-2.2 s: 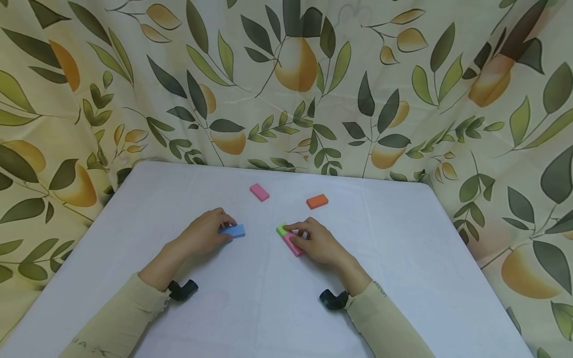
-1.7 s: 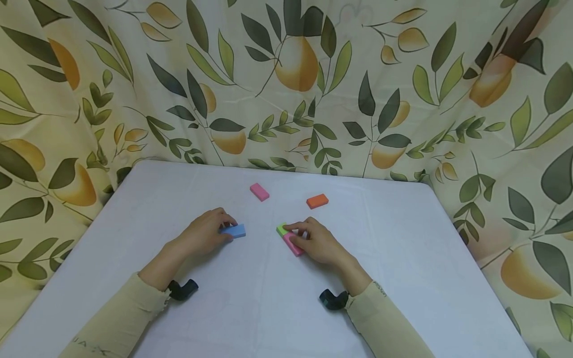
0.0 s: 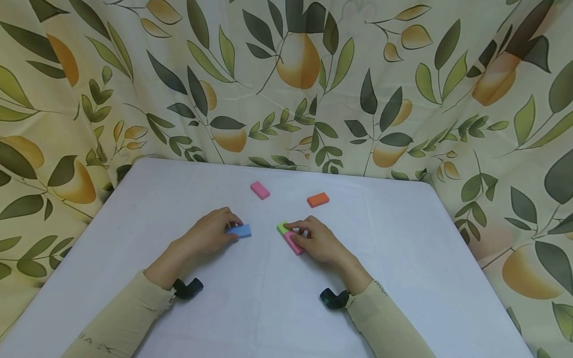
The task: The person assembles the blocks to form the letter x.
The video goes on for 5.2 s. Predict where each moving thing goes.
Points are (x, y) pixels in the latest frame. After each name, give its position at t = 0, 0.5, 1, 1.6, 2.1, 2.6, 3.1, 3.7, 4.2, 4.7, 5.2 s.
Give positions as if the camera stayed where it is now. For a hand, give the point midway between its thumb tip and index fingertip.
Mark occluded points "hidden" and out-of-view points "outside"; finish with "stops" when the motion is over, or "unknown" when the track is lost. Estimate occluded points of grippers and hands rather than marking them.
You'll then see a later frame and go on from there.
blue rectangular block: (240, 231) (241, 232) (243, 233) (244, 233) (247, 233) (249, 234) (251, 234) (252, 235) stops
left hand: (251, 232) (252, 233) (254, 233) (255, 233) (258, 234) (260, 235) (262, 235) (263, 235) (265, 234) stops

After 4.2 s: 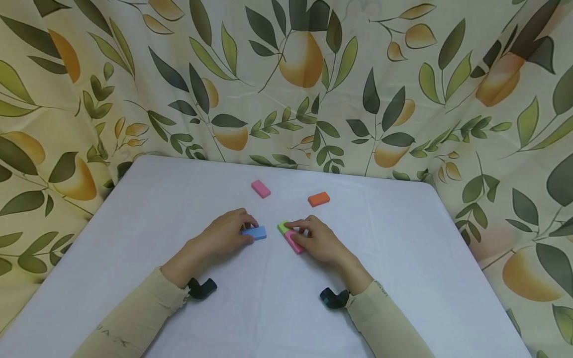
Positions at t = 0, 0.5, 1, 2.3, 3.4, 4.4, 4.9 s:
blue rectangular block: (255, 233) (257, 233) (258, 233) (262, 233) (265, 233) stops
left hand: (266, 233) (267, 233) (269, 234) (272, 234) (275, 234) stops

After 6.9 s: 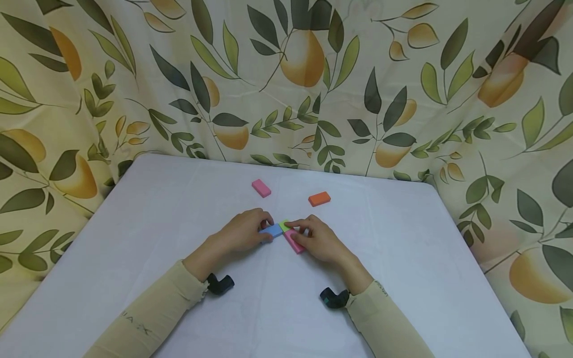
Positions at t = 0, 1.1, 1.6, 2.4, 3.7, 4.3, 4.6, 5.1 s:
right hand: (299, 230) (299, 230) (299, 230) (299, 231) (303, 226) (311, 218) (316, 214) (322, 210)

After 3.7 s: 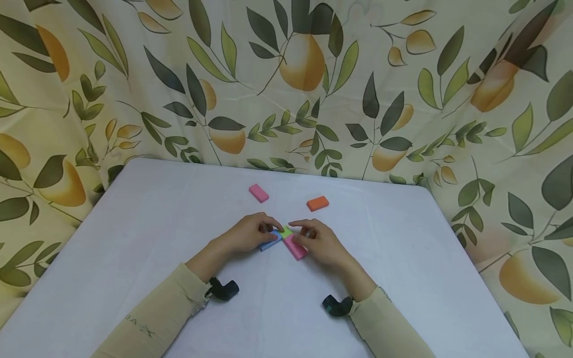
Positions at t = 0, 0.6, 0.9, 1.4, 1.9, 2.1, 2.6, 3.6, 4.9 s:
right hand: (303, 231) (311, 222) (315, 218) (321, 214) (327, 205) stops

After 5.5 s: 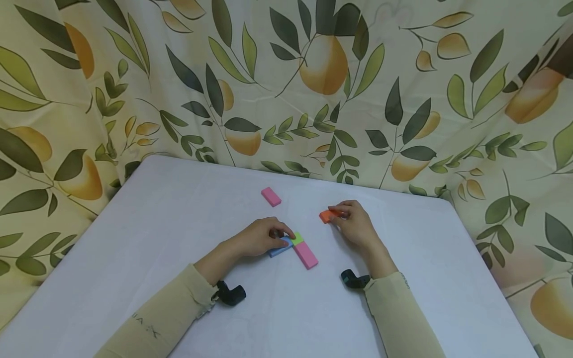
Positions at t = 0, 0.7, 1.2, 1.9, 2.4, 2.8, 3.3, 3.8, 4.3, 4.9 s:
orange rectangular block: (329, 215) (328, 216) (327, 217) (326, 219) (325, 220) (323, 220) (321, 222) (319, 223) stops
right hand: (341, 214) (340, 215) (338, 216) (337, 218) (335, 219) (333, 220) (331, 222) (331, 222) stops

